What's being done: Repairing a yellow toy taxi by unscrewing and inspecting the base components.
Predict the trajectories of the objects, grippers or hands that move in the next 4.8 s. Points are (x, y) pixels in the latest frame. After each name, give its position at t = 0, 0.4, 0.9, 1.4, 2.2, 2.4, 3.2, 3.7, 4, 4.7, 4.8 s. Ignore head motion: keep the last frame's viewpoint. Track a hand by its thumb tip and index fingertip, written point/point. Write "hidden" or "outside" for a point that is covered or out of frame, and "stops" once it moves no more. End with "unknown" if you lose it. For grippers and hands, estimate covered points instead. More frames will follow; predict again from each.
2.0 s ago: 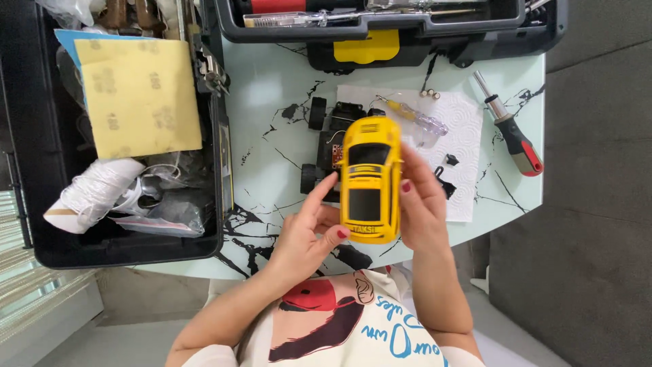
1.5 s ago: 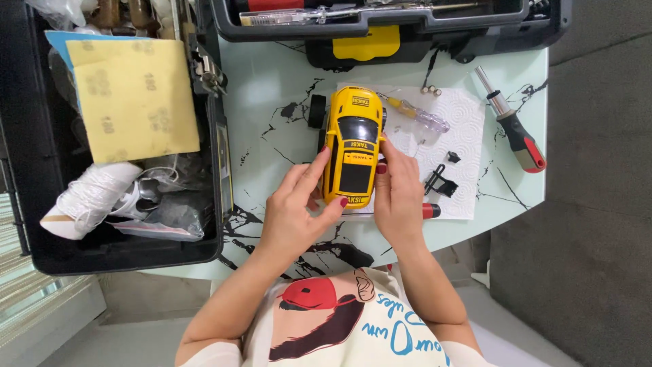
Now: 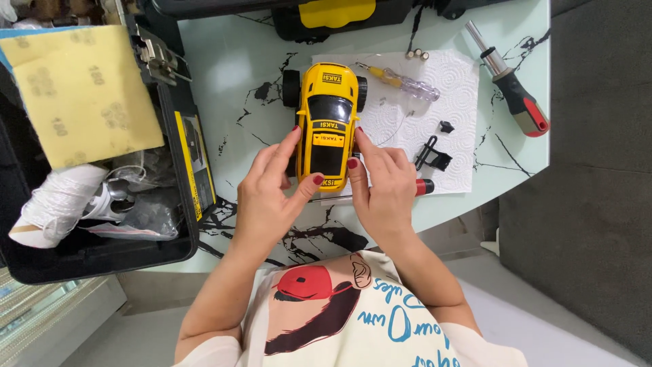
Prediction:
yellow toy taxi body shell: (327, 127) (323, 129) (325, 127) (324, 129) (320, 124) (318, 124) (284, 135) (303, 142) (311, 142) (311, 154) (311, 155)
black toy car chassis with wheels: (324, 133) (324, 133) (324, 133) (324, 133) (338, 132) (339, 131) (322, 146) (336, 158) (341, 160) (344, 164) (344, 165)
left hand: (322, 178)/(295, 130) (317, 161)/(288, 125) (315, 149)/(291, 117) (304, 151)/(286, 128) (343, 163)/(294, 96) (337, 162)/(285, 95) (299, 169)/(252, 100) (310, 186)/(265, 118) (318, 191)/(271, 124) (314, 209)/(289, 136) (313, 210)/(290, 141)
right hand: (351, 161)/(360, 131) (337, 167)/(357, 130) (330, 164)/(359, 126) (332, 169)/(359, 127) (403, 163)/(403, 138) (389, 155)/(362, 138) (332, 149)/(317, 133) (343, 160)/(324, 130) (346, 167)/(331, 140) (341, 181)/(333, 146) (341, 183)/(339, 153)

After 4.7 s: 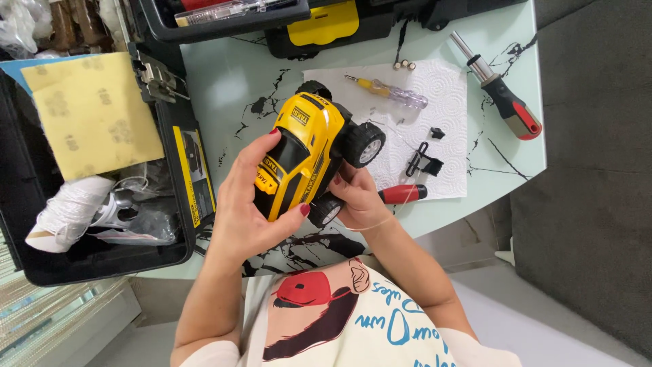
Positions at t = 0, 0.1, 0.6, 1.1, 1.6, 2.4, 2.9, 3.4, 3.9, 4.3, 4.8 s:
yellow toy taxi body shell: (296, 153) (296, 154) (297, 156) (295, 141) (303, 137) (301, 151) (309, 163) (311, 154) (319, 131) (328, 127) (328, 124)
black toy car chassis with wheels: (337, 166) (337, 167) (334, 170) (330, 154) (341, 153) (342, 166) (351, 172) (350, 167) (353, 148) (359, 145) (359, 145)
left hand: (301, 206)/(274, 136) (300, 207)/(274, 140) (299, 208)/(275, 141) (298, 173)/(263, 114) (304, 175)/(277, 113) (303, 208)/(277, 131) (311, 222)/(279, 142) (319, 206)/(285, 135) (335, 230)/(273, 140) (325, 185)/(309, 154) (329, 190)/(302, 157)
right hand: (332, 181)/(324, 149) (333, 183)/(331, 155) (326, 183)/(322, 150) (338, 160)/(327, 134) (344, 157)/(332, 129) (335, 179)/(336, 146) (345, 192)/(345, 155) (343, 182)/(342, 146) (357, 146)/(337, 130) (366, 138)/(333, 131) (366, 138)/(336, 128)

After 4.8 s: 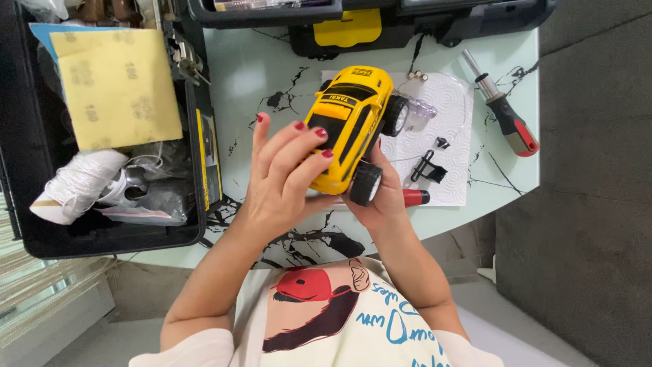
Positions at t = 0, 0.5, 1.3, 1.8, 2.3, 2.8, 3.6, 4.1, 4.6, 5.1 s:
yellow toy taxi body shell: (346, 125) (355, 116) (334, 129) (313, 177) (304, 154) (291, 152) (352, 152) (320, 162) (304, 159) (306, 160)
black toy car chassis with wheels: (375, 148) (381, 147) (337, 164) (312, 207) (305, 180) (297, 176) (304, 170) (319, 186) (308, 184) (310, 185)
left hand: (343, 189)/(325, 155) (328, 163)/(325, 147) (309, 185)/(298, 138) (279, 221)/(277, 174) (280, 196)/(267, 163) (271, 190)/(263, 163) (279, 186)/(267, 155) (295, 188)/(268, 159) (283, 189)/(265, 160) (284, 191)/(266, 158)
right hand: (379, 143)/(350, 131) (385, 143)/(360, 126) (378, 174)/(372, 134) (374, 139)/(365, 137) (328, 79)/(330, 71) (362, 139)/(354, 123) (373, 150)/(361, 135) (391, 163)/(385, 151) (344, 195)/(351, 172) (347, 197)/(351, 173)

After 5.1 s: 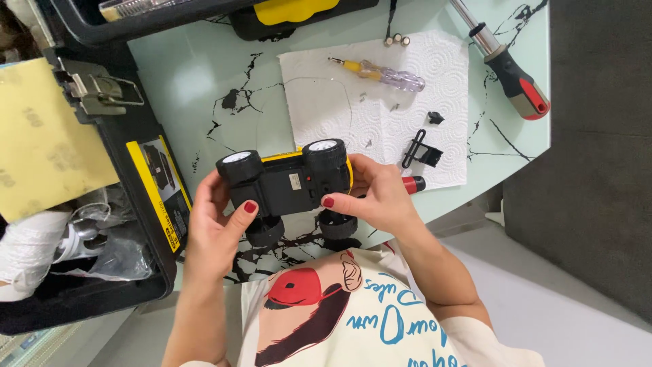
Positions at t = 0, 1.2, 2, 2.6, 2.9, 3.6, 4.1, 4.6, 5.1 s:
yellow toy taxi body shell: (282, 156) (257, 148) (277, 139) (250, 170) stops
black toy car chassis with wheels: (287, 188) (274, 171) (268, 166) (254, 203) stops
red-handled screwdriver with thin shaft: (409, 185) (425, 179) (484, 204) (476, 183) (476, 181) (484, 197) (481, 197) (482, 200) (478, 202)
left hand: (255, 205)/(232, 167) (301, 202)/(301, 155) (316, 210)/(331, 160) (370, 129)/(376, 114) (373, 122)/(377, 118) (386, 160)/(395, 145) (386, 158)/(396, 145) (386, 154)/(398, 137) (320, 210)/(329, 218)
right hand: (328, 201)/(331, 168) (363, 214)/(354, 190) (451, 198)/(451, 187) (454, 181)/(459, 165) (454, 178)/(461, 163) (454, 192)/(453, 176) (452, 193)/(450, 176) stops

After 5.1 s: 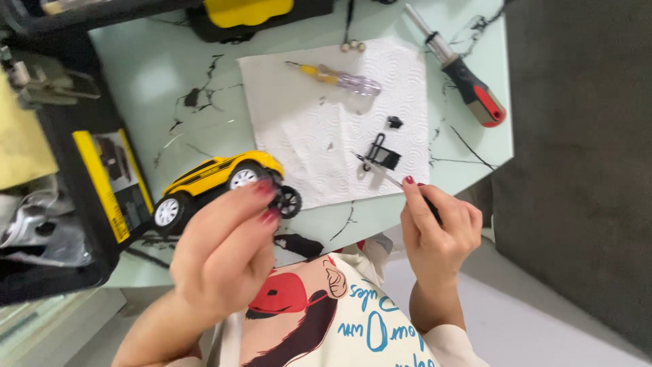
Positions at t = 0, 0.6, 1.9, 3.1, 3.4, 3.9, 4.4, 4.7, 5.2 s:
yellow toy taxi body shell: (214, 173) (231, 144) (285, 168) (218, 153) (219, 150) (163, 177) (163, 175) (160, 174) (159, 165)
black toy car chassis with wheels: (213, 200) (228, 181) (221, 176) (230, 180) (230, 177) (225, 176) (218, 179) (216, 178) (215, 172)
red-handled screwdriver with thin shaft: (428, 204) (392, 207) (409, 253) (379, 241) (369, 216) (366, 181) (362, 163) (355, 161) (353, 180)
small metal screw: (356, 155) (350, 140) (285, 171) hidden hidden hidden hidden hidden hidden
left hand: (264, 207)/(263, 213) (237, 181)/(229, 152) (242, 198)/(232, 144) (240, 196)/(248, 152) (241, 193)/(249, 149) (263, 219)/(290, 140) (303, 171)/(298, 159) (303, 170)/(298, 163) (273, 161)/(286, 133)
right hand: (410, 197)/(406, 184) (383, 202)/(386, 189) (347, 227)/(350, 211) (322, 210)/(329, 200) (313, 196)/(324, 189) (309, 173)/(327, 172) (302, 166)/(326, 169) (359, 199)/(404, 151) (361, 204)/(381, 164)

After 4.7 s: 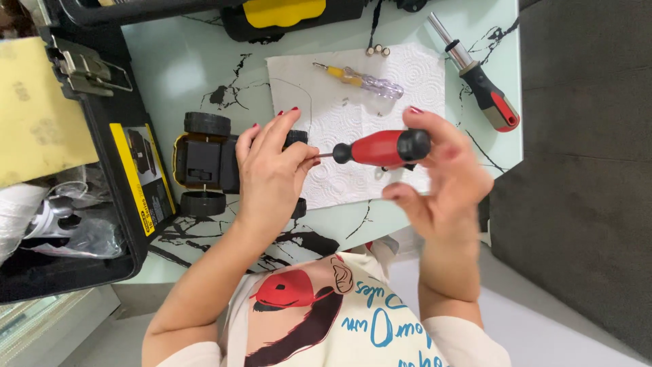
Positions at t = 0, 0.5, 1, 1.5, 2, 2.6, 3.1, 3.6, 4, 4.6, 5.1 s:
red-handled screwdriver with thin shaft: (371, 150) (372, 166) (368, 171) (366, 165) (352, 173) (368, 165) (358, 170) (375, 148) (371, 149) (356, 157) (367, 155)
left hand: (316, 160)/(310, 153) (286, 150)/(300, 123) (292, 155)/(308, 127) (294, 154)/(305, 130) (289, 158)/(305, 130) (291, 159)/(304, 133) (292, 160)/(305, 132) (292, 161)/(307, 133) (286, 165)/(305, 131) (281, 155)/(300, 127) (283, 162)/(302, 128)
right hand: (378, 184)/(424, 137) (378, 189)/(400, 150) (367, 205)/(391, 162) (374, 213)/(371, 180) (379, 214)/(373, 180) (378, 212)/(369, 172) (389, 215)/(376, 182) (366, 194)/(381, 148) (367, 195)/(380, 142) (367, 179)/(365, 153) (363, 181)/(380, 135)

